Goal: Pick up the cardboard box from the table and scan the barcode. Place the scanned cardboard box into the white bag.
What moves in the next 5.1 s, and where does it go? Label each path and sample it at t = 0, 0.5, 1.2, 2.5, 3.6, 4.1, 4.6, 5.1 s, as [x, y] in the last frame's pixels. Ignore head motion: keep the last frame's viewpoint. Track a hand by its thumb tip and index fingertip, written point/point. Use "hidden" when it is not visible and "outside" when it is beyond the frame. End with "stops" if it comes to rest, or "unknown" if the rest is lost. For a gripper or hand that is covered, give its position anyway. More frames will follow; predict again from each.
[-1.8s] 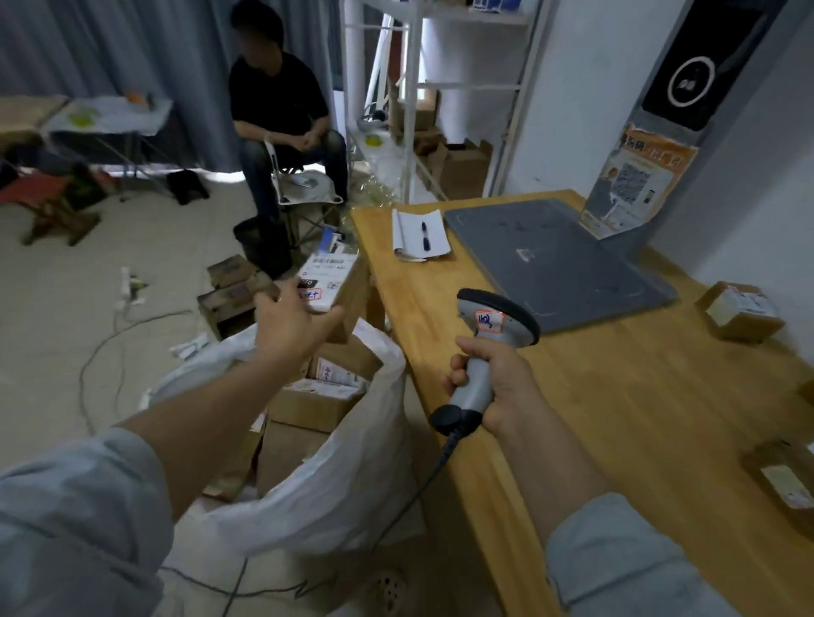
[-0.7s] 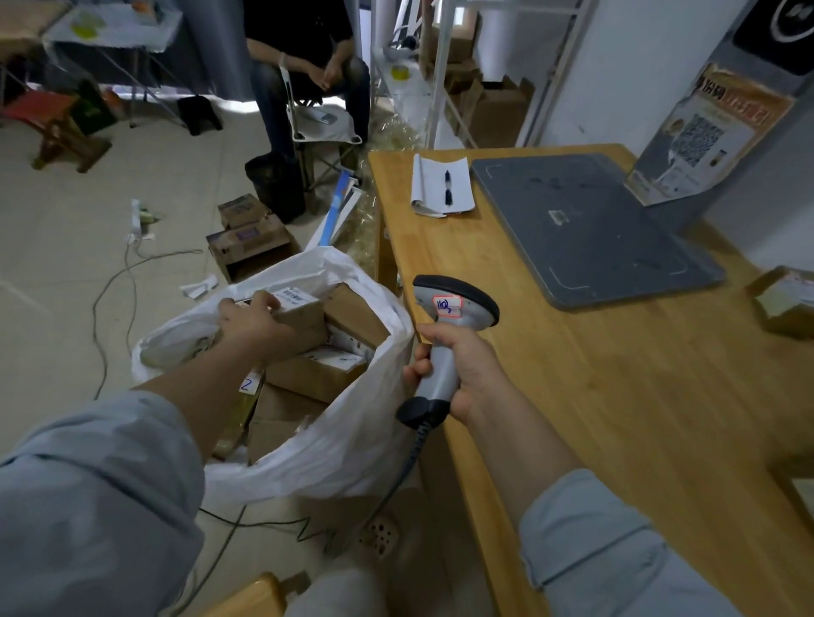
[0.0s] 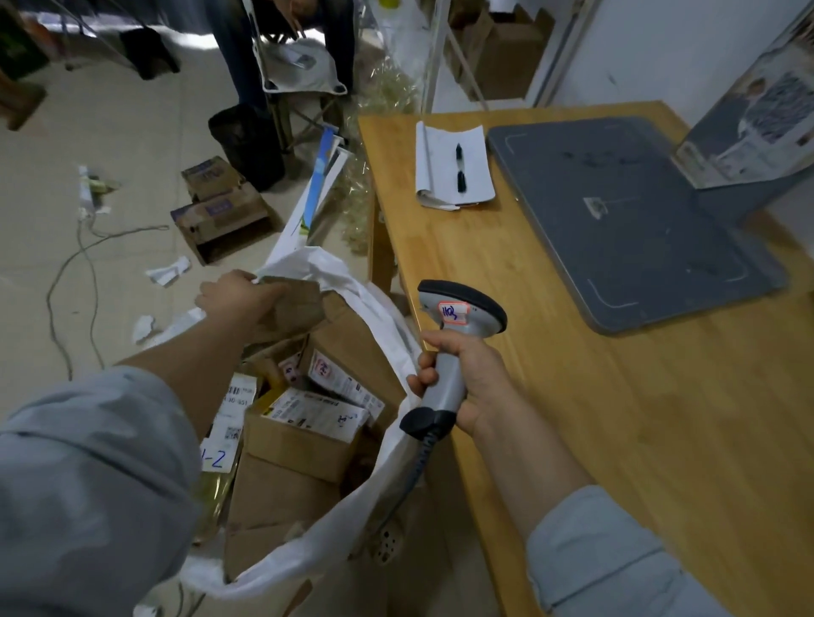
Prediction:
gray handheld barcode scanner: [452, 351] [491, 361] outside outside outside outside [544, 471] [414, 394]
small cardboard box with two labels: outside outside outside outside [698, 359] [603, 314] [275, 255] [246, 295]
left hand: [288, 280]/[255, 284] [331, 286]/[326, 284] outside outside [728, 412]/[677, 339] [595, 341]/[568, 290] [285, 260]/[232, 237] [252, 292]/[202, 292]
right hand: [415, 339]/[420, 345] [454, 344]/[465, 353] outside outside outside [713, 561]/[749, 612] [482, 458]/[498, 471] [372, 390]/[383, 403]

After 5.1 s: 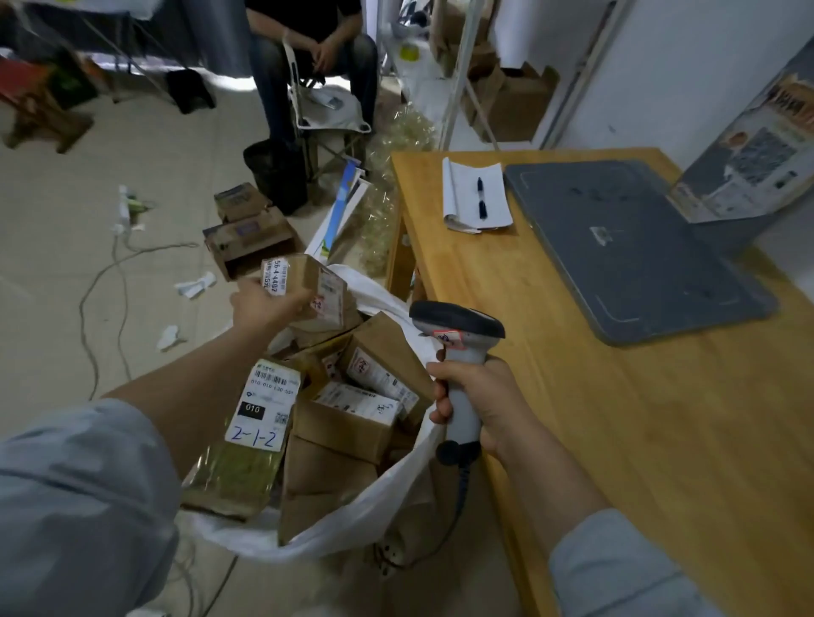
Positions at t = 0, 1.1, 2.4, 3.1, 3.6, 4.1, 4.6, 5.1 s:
gray handheld barcode scanner: [460, 371] [719, 487] outside outside outside outside [772, 511] [465, 316]
small cardboard box with two labels: [307, 294] [321, 317] stops
taped cardboard box marked 4-1-3: outside outside [803, 589] outside [789, 483] [722, 427] [601, 373] [369, 299]
left hand: [315, 290]/[266, 291] [612, 362]/[604, 304] outside/[793, 499] outside outside/[787, 456] [754, 478]/[705, 392] [599, 399]/[573, 382] [270, 284]/[271, 298]
right hand: [425, 368]/[434, 378] [664, 458]/[682, 467] outside outside outside outside [701, 477]/[718, 488] [414, 322]/[434, 320]

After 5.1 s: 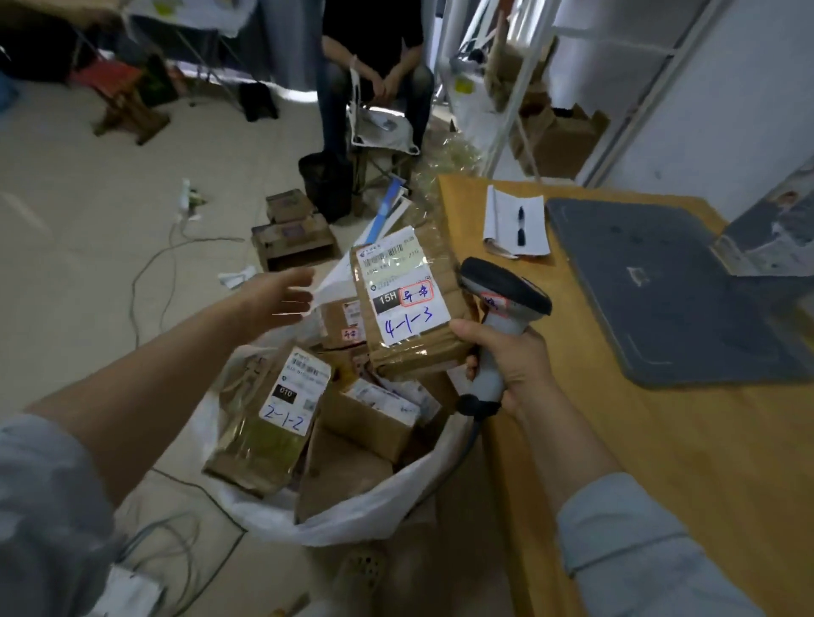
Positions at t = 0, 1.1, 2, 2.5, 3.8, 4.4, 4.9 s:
gray handheld barcode scanner: [499, 326] [300, 285] [262, 328] [408, 321] outside outside outside
taped cardboard box marked 4-1-3: [410, 302] [266, 281] [262, 302] [311, 324] hidden hidden hidden
large white woven bag: [337, 420] [358, 430] [357, 443] [365, 433] stops
left hand: [323, 276]/[320, 290] [239, 269]/[236, 270] [232, 282]/[237, 281] [329, 275]/[316, 248] outside outside outside
right hand: [451, 325]/[469, 326] [305, 313]/[310, 272] [268, 347]/[268, 318] [378, 319]/[384, 322] outside outside outside

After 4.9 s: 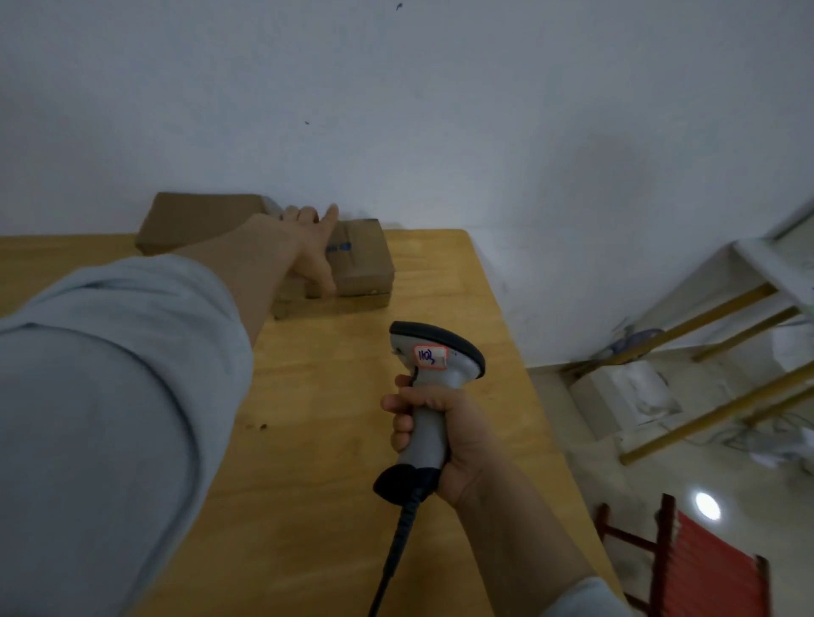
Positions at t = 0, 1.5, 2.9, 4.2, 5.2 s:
gray handheld barcode scanner: [430, 394] hidden hidden hidden [290, 343]

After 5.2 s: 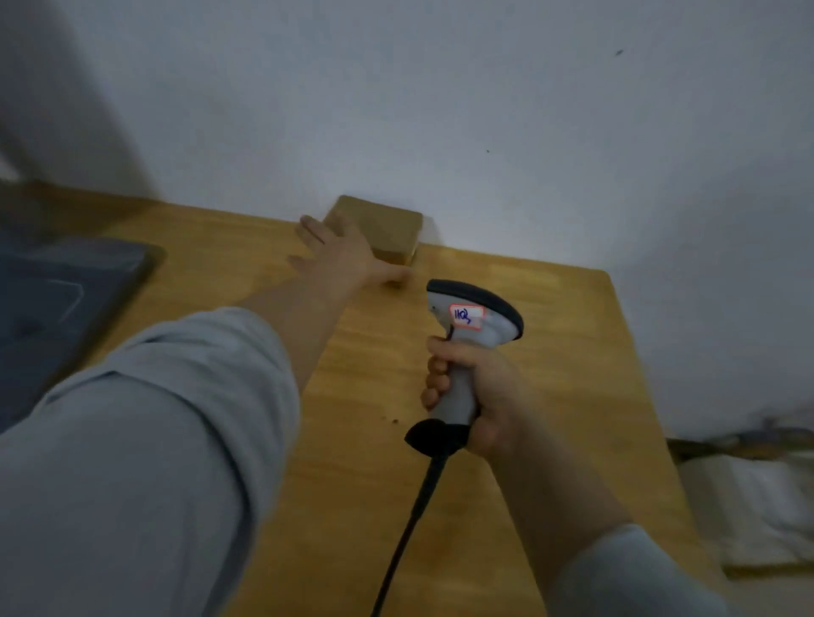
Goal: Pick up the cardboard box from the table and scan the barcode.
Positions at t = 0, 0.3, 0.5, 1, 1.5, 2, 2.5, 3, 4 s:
gray handheld barcode scanner: [464, 354] [463, 362] [489, 385] outside hidden hidden hidden hidden hidden
cardboard box with yellow-brown tape: [375, 232] [379, 238] [386, 292] [394, 611] hidden hidden hidden hidden hidden
left hand: [418, 278]/[334, 213] [424, 263]/[362, 207] [419, 327]/[371, 255] outside/[337, 604] unknown
right hand: [418, 352]/[427, 353] [421, 362]/[429, 357] [442, 381]/[450, 380] outside unknown

